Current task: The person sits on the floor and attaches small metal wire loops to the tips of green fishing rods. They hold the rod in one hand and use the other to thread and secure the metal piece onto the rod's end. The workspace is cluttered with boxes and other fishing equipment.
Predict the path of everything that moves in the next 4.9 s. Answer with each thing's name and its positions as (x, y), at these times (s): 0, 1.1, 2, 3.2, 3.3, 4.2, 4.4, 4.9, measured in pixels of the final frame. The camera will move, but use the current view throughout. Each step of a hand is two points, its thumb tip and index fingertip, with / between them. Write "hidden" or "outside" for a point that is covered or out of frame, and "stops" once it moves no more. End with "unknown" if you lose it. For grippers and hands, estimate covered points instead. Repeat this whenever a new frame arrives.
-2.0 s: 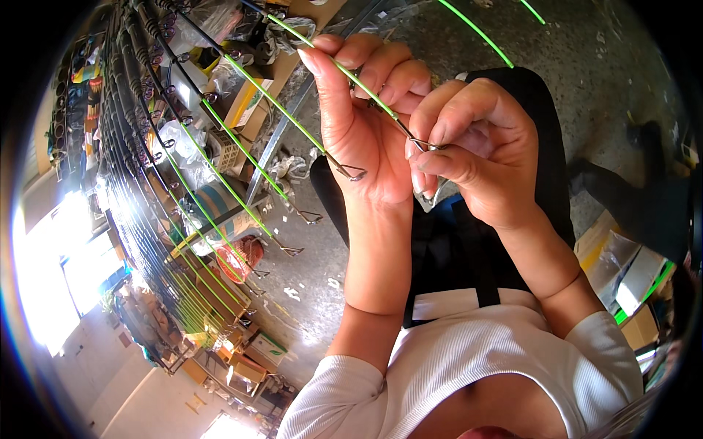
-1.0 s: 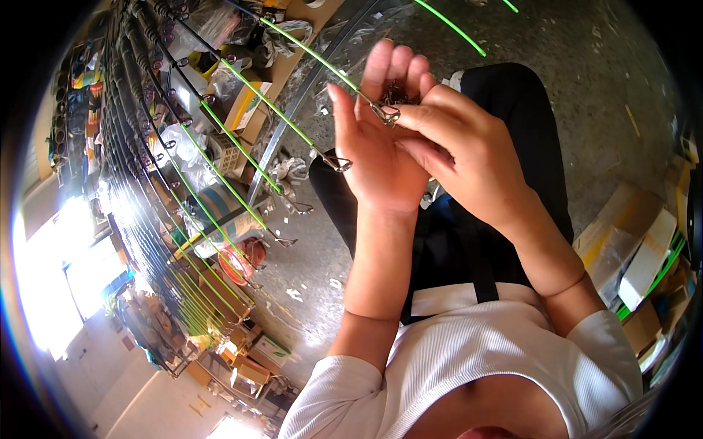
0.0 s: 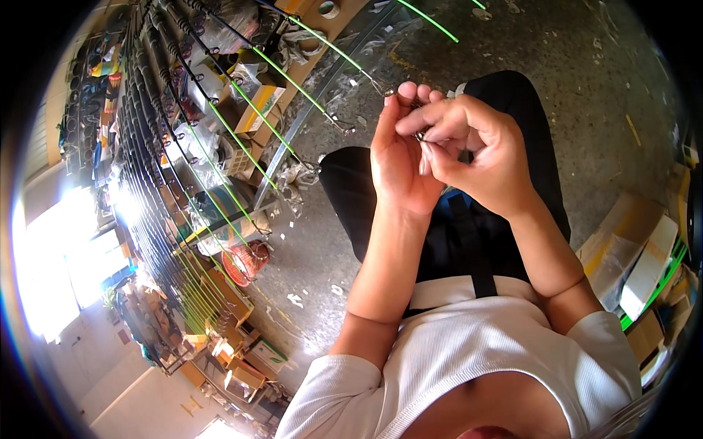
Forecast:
green-tipped fishing rod: (423, 14) (423, 14) outside outside outside outside stops
small metal loop tip guide: (421, 136) (459, 114) (468, 68) (469, 56) (463, 57) stops
small metal loop tip guide: hidden hidden hidden hidden hidden (436, 87) (453, 83) (494, 61)
bunch of metal tip guides: (416, 105) hidden (407, 35) hidden hidden (448, 75) (452, 83) (441, 65)
left hand: (384, 97)/(405, 90) (445, 104)/(454, 101) (352, 12)/outside (393, 14)/(399, 1) (395, 16)/(401, 6) (399, 60)/(436, 40) (406, 61)/(434, 43) (409, 35)/(434, 33)
right hand: (430, 148)/(437, 140) (468, 114)/(465, 99) (463, 92)/(468, 88) (466, 79)/(473, 87) (465, 70)/(469, 86) (451, 105)/(449, 90) (458, 92)/(455, 80) (488, 78)/(481, 72)

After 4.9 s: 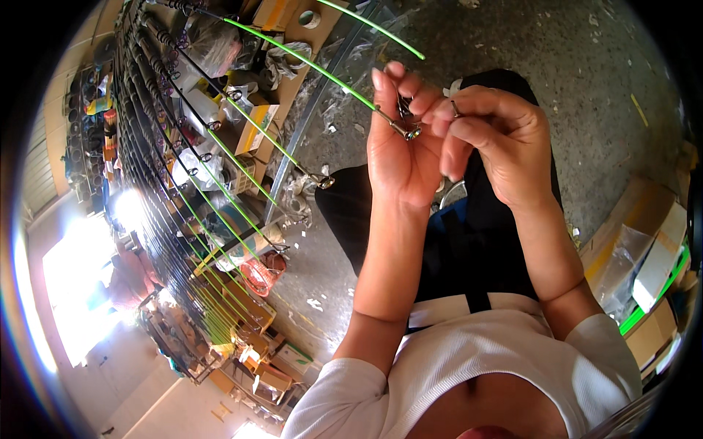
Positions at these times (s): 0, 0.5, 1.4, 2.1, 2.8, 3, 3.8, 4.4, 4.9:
green-tipped fishing rod: (368, 22) (328, 14) (331, 16) (335, 9) outside stops
small metal loop tip guide: (455, 111) (449, 89) (447, 92) (445, 73) (431, 67) stops
small metal loop tip guide: hidden hidden hidden hidden hidden hidden hidden (534, 113) (523, 94)
bunch of metal tip guides: (404, 106) (371, 48) (392, 73) (399, 78) hidden hidden hidden (493, 111) (476, 80)
left hand: (363, 77)/(392, 69) (304, 30)/(322, 8) (313, 29)/(325, 10) (340, 32)/(351, 19) (387, 117)/(413, 102) (404, 135)/(425, 127) (407, 121)/(414, 106) (471, 86)/(472, 73) (460, 58)/(456, 43)
right hand: (454, 125)/(447, 115) (442, 122)/(446, 107) (438, 120)/(452, 112) (447, 90)/(455, 109) (434, 159)/(430, 148) (440, 171)/(433, 163) (453, 149)/(426, 133) (542, 122)/(537, 107) (533, 104)/(531, 98)

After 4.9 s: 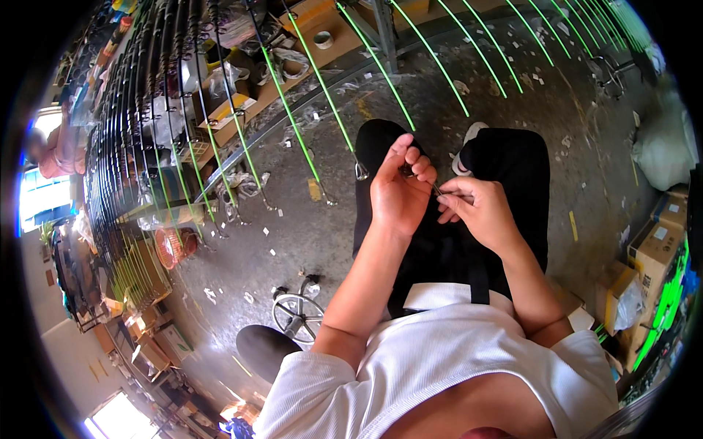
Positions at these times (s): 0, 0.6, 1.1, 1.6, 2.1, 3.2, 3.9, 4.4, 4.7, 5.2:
green-tipped fishing rod: (377, 60) (378, 64) (377, 69) (378, 74) (354, 60) stops
green-tipped fishing rod: (431, 50) (431, 50) (431, 50) (431, 50) (431, 50) (431, 50) (431, 50) (431, 50) (434, 69) (446, 59)
small metal loop tip guide: (438, 191) (418, 161) (416, 160) (422, 152) (385, 140) stops
small metal loop tip guide: hidden hidden hidden hidden hidden hidden (456, 167) (455, 156) (459, 157) (454, 148)
bunch of metal tip guides: (408, 169) hidden hidden hidden (399, 118) (431, 151) (436, 155) (436, 141) (436, 132) (442, 92)
left hand: (404, 148)/(408, 136) (362, 75)/(385, 71) (362, 80)/(383, 74) (374, 87)/(384, 78) (348, 91)/(396, 72) (410, 135)/(434, 127) (420, 127)/(442, 135) (445, 136)/(455, 145) (413, 102)/(443, 104) (414, 61)/(437, 61)
right hand: (444, 199)/(445, 195) (410, 173)/(422, 166) (401, 182)/(416, 168) (416, 165)/(418, 165) (420, 154)/(422, 142) (438, 173)/(441, 160) (465, 174)/(466, 167) (464, 161)/(465, 150) (460, 161)/(465, 154) (450, 156)/(460, 145)

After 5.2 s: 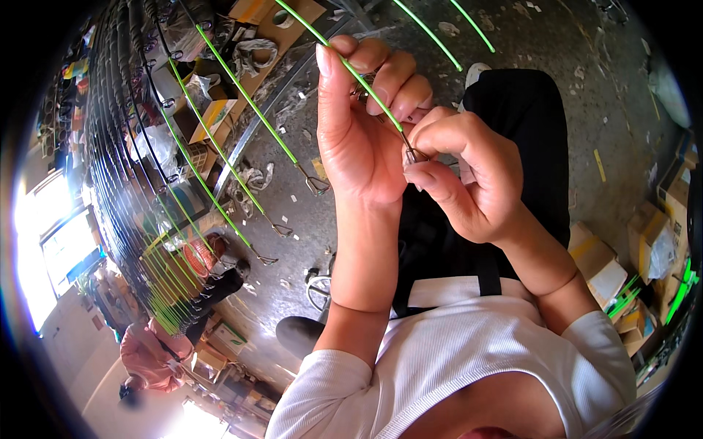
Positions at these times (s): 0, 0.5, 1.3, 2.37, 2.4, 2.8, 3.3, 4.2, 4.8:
green-tipped fishing rod: (428, 32) (428, 32) (428, 32) (428, 32) (428, 32) (428, 32) (428, 32) (428, 32) (394, 16)
small metal loop tip guide: (411, 153) (415, 159) (417, 164) (383, 139) stops
small metal loop tip guide: hidden hidden hidden hidden hidden hidden (423, 130) (463, 123) (460, 115)
bunch of metal tip guides: (364, 86) (365, 90) (366, 94) (375, 94) (378, 95) (417, 117) hidden hidden hidden
left hand: (307, 57)/(339, 43) (313, 58)/(333, 46) (322, 63)/(332, 53) (296, 79)/(356, 37) (298, 83)/(360, 39) (364, 101)/(417, 73) (384, 100)/(409, 88) (455, 106)/(456, 110) (345, 14)/outside
right hand: (399, 178)/(413, 153) (403, 188)/(418, 161) (403, 191)/(418, 166) (418, 134)/(420, 120) (417, 138)/(418, 121) (422, 158)/(415, 145) (433, 146)/(428, 124) (474, 124)/(461, 131) (456, 132)/(456, 127)

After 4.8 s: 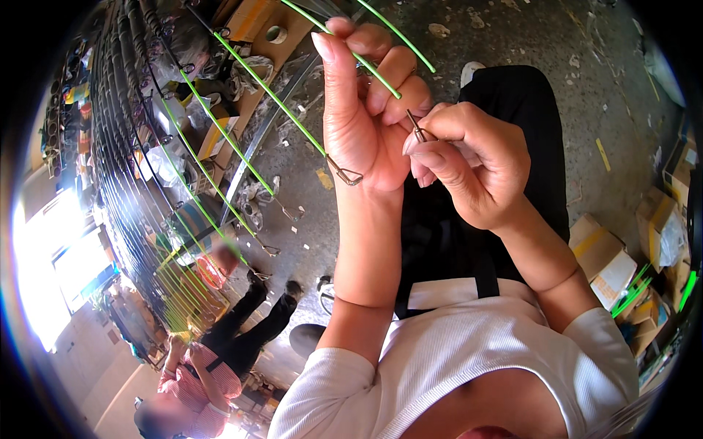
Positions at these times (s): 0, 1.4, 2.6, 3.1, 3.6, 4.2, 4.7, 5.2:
green-tipped fishing rod: (343, 45) (324, 38) stops
green-tipped fishing rod: (398, 32) (398, 32) (378, 11) (373, 9) (370, 9) (375, 11) (369, 12) outside
small metal loop tip guide: (418, 132) (399, 107) stops
small metal loop tip guide: hidden (398, 132) (453, 110) (453, 105) (453, 108) (461, 108) (454, 95) (425, 73)
bunch of metal tip guides: hidden (404, 106) (403, 29) (402, 33) (401, 35) (406, 35) (414, 41) (421, 46)
left hand: (299, 51)/(330, 22) (322, 85)/(386, 44) (326, 11)/outside (331, 13)/outside (331, 16)/outside (342, 13)/outside (352, 13)/outside (335, 22)/outside
right hand: (413, 150)/(418, 143) (423, 149)/(419, 136) (446, 126)/(471, 111) (446, 119)/(472, 108) (448, 124)/(474, 110) (452, 124)/(481, 110) (463, 100)/(475, 113) (486, 72)/(474, 73)

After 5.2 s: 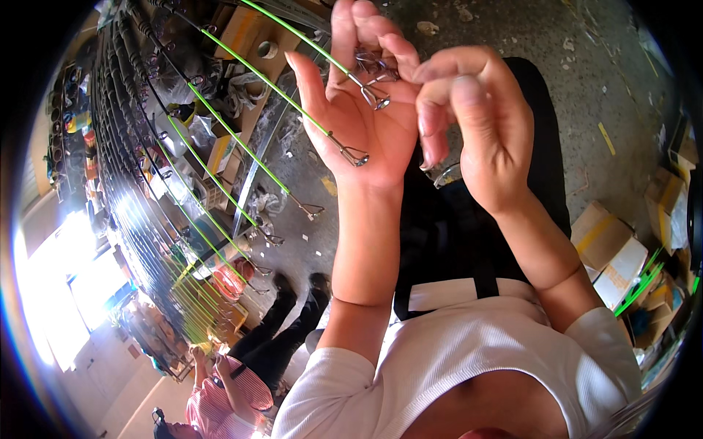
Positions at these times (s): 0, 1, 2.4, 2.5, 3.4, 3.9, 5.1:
small metal loop tip guide: hidden (451, 103) (436, 32) (431, 26) (408, 47) stops
small metal loop tip guide: hidden hidden hidden hidden (467, 33) (470, 9) (447, 1)
bunch of metal tip guides: (375, 66) (411, 86) (397, 28) (395, 20) hidden hidden outside
left hand: (288, 58)/(339, 7) (379, 60)/(402, 50) outside outside (401, 18)/(429, 6) outside outside
right hand: (437, 85)/(426, 88) (452, 113)/(446, 100) (442, 37)/(447, 58) (444, 32)/(444, 51) (472, 42)/(459, 27) (473, 15)/(471, 22) (477, 8)/(472, 9)

